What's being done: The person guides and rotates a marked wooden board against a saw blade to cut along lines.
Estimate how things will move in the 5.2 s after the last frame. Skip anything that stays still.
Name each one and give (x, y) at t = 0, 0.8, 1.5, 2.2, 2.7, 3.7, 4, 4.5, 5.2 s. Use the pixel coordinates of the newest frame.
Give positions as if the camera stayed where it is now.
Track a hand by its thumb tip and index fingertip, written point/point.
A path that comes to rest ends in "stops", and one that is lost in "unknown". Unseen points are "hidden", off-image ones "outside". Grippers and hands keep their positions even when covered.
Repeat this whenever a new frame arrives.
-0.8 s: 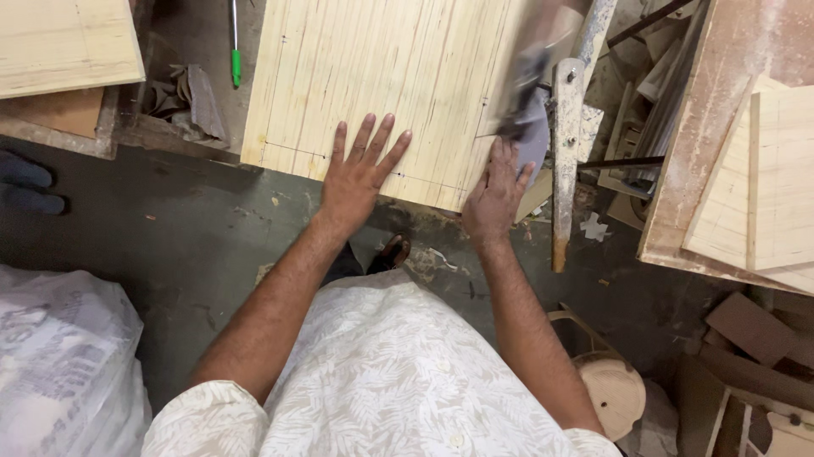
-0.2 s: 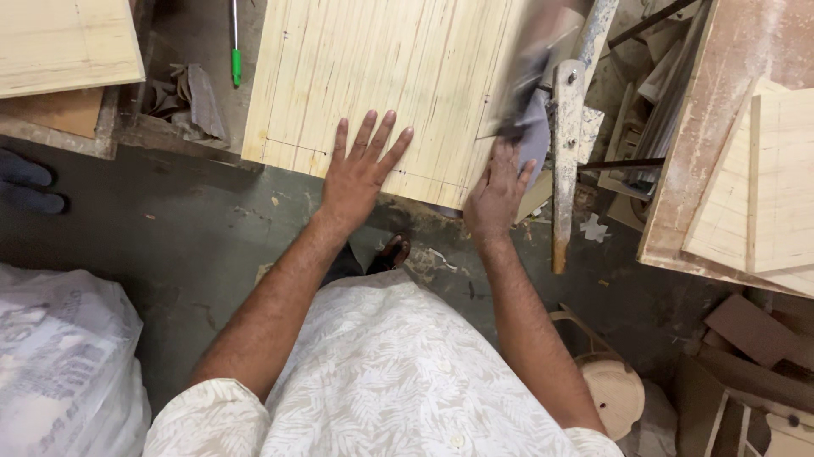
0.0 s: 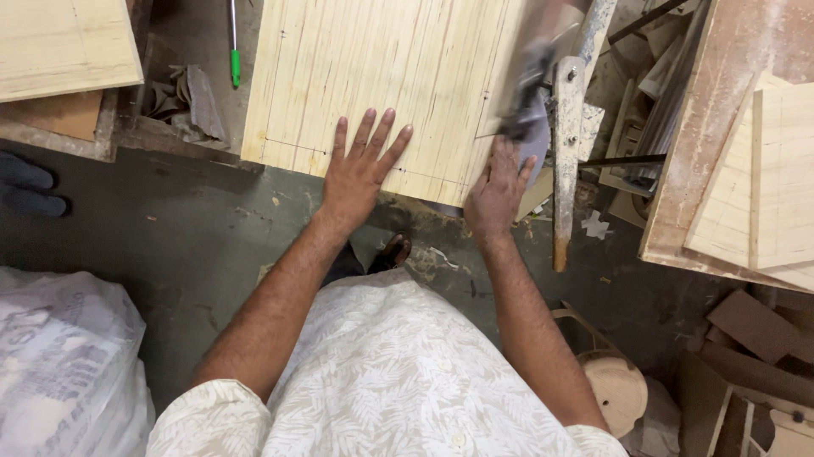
left hand: (364, 163)/(409, 129) (367, 157)/(409, 122) (364, 153)/(408, 118) (364, 148)/(408, 115) (363, 145)/(409, 111) (361, 141)/(409, 103) (361, 138)/(409, 102) stops
right hand: (489, 167)/(495, 140) (489, 158)/(490, 144) (488, 156)/(485, 152) (487, 155)/(489, 145) (487, 155)/(492, 145) (488, 149)/(499, 137) (488, 150)/(509, 133) (491, 147)/(518, 129) (493, 142)/(525, 129)

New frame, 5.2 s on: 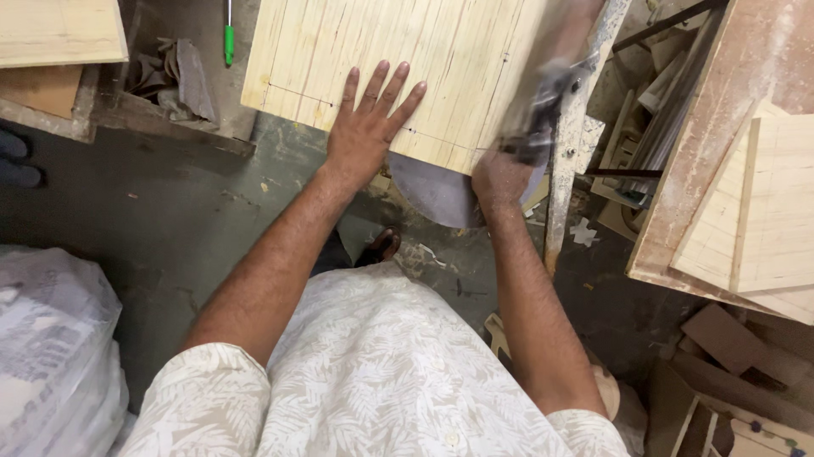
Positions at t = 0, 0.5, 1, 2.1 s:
large pale wooden board with marked lines: (398, 61) (400, 63) (402, 61) (355, 73)
left hand: (368, 119)/(424, 86) (366, 119)/(424, 86) (375, 121)/(427, 88) (372, 169)/(401, 118)
right hand: (502, 137)/(535, 127) (500, 143)/(552, 129) (501, 145)/(555, 130) (500, 107)/(496, 86)

